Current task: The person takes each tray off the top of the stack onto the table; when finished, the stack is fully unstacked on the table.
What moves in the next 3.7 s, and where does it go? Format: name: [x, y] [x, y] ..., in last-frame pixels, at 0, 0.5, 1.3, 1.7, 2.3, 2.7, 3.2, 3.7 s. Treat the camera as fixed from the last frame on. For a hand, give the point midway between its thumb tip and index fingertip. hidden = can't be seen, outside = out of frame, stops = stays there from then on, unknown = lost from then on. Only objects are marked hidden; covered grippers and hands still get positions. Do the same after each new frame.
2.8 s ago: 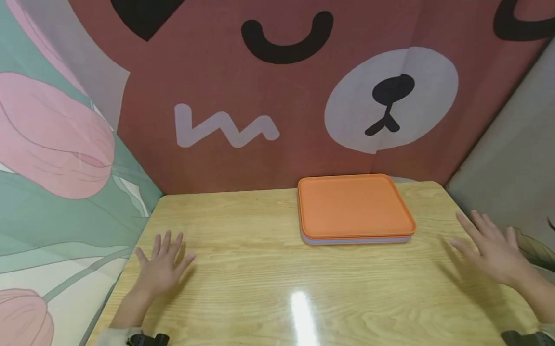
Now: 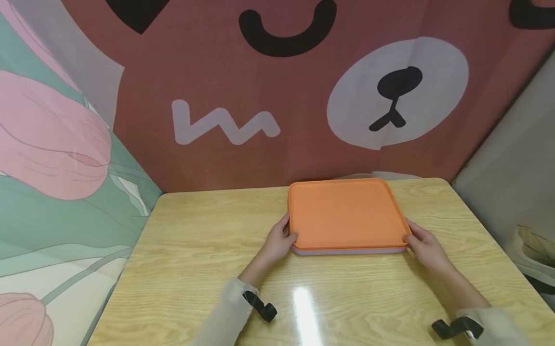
orange plastic tray: [346, 213] [320, 217] [299, 207] stops
left hand: [296, 220] [270, 226] [251, 216] [251, 216] [251, 215] [251, 214] [249, 207] [248, 209]
right hand: [405, 225] [376, 225] [354, 215] stops

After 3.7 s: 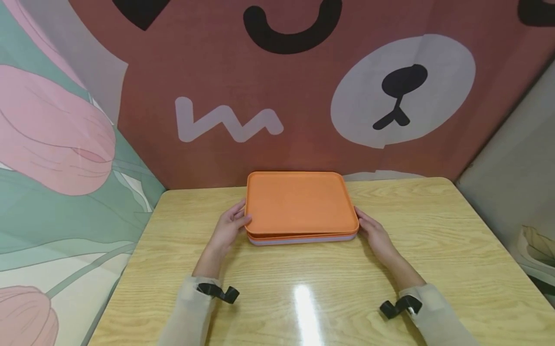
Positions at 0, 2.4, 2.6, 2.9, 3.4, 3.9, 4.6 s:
orange plastic tray: [299, 203] hidden [195, 222] [198, 220] stops

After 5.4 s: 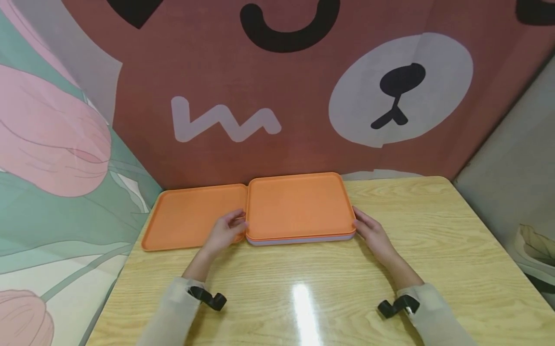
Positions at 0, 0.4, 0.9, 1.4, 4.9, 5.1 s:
orange plastic tray: [299, 206] [299, 206] [300, 205] [305, 201] [414, 220] [413, 219]
right hand: [355, 213] [351, 215] [356, 213] [363, 204] [483, 239] [483, 240]

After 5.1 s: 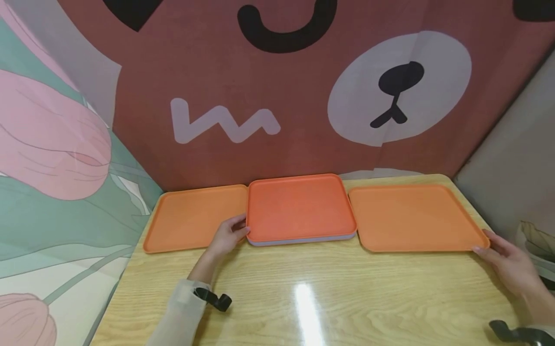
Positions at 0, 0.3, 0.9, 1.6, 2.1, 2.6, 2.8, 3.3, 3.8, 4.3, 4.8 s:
orange plastic tray: [414, 217] [412, 214] [408, 206] stops
right hand: [484, 237] [484, 234] [475, 225] [481, 219] [442, 209] [392, 209] [376, 210] [359, 214] stops

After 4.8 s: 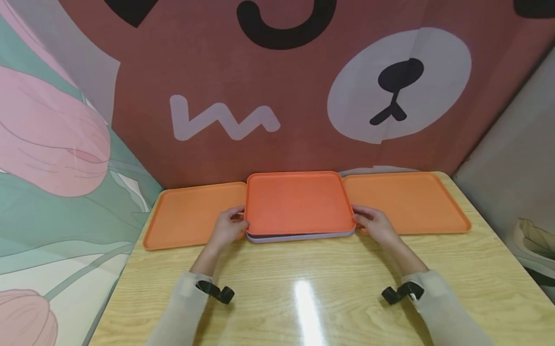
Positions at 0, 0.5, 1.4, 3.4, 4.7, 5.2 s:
red-orange plastic tray: [298, 203] [296, 204] [279, 206] hidden [178, 293] [178, 293]
left hand: [249, 216] [246, 214] [222, 222] unknown

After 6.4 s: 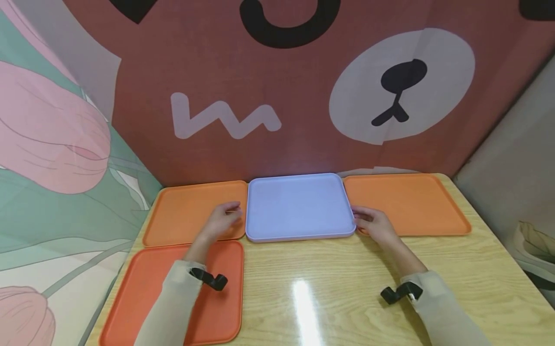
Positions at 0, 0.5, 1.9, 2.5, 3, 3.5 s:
lavender plastic tray: [299, 206] [299, 206] [303, 202] [303, 201] [310, 206] [333, 226]
right hand: [355, 213] [355, 214] [359, 206] [360, 203] [372, 213] [404, 238]

